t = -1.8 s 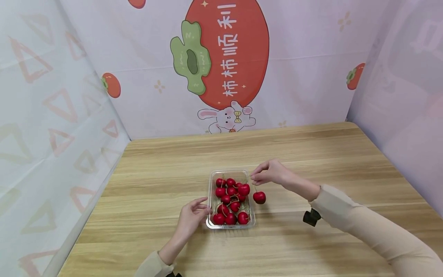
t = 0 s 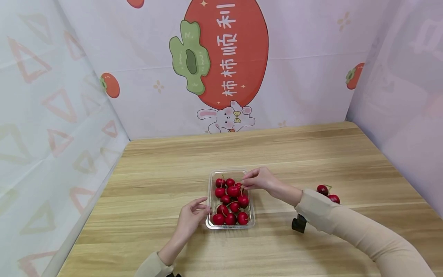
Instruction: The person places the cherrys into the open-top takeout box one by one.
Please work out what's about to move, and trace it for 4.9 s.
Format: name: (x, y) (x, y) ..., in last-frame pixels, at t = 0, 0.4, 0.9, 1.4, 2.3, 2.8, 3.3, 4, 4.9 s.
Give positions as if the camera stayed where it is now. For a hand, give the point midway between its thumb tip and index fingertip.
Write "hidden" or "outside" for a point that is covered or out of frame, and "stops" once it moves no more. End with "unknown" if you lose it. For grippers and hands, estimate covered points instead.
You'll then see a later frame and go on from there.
right hand: (243, 183) (241, 185) (240, 185) (244, 181) (262, 178) (277, 178) (295, 179) (318, 179) (332, 186)

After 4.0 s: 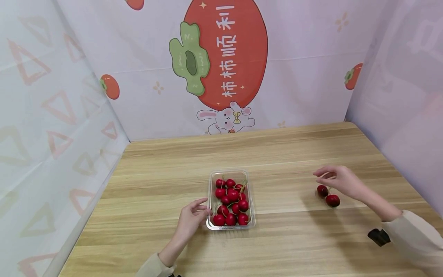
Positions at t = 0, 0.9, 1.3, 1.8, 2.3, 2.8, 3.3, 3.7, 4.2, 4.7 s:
pair of red cherries with joined stems: (327, 195) (327, 195) (327, 195) (328, 195) (326, 194) (325, 195) (323, 194) (323, 194) (320, 194) (317, 196)
right hand: (318, 179) (332, 186) (332, 188) (331, 189) (331, 189) (331, 188) (329, 188) (328, 187) (328, 187) (325, 184)

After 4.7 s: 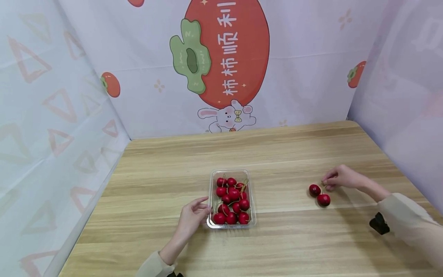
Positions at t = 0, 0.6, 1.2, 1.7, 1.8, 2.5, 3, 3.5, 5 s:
pair of red cherries with joined stems: (319, 195) (308, 188) (294, 184) (277, 182) (274, 182) (252, 182) (240, 182) (231, 184) hidden
right hand: (327, 184) (320, 176) (306, 172) (291, 170) (288, 170) (264, 170) (252, 170) (243, 172) unknown

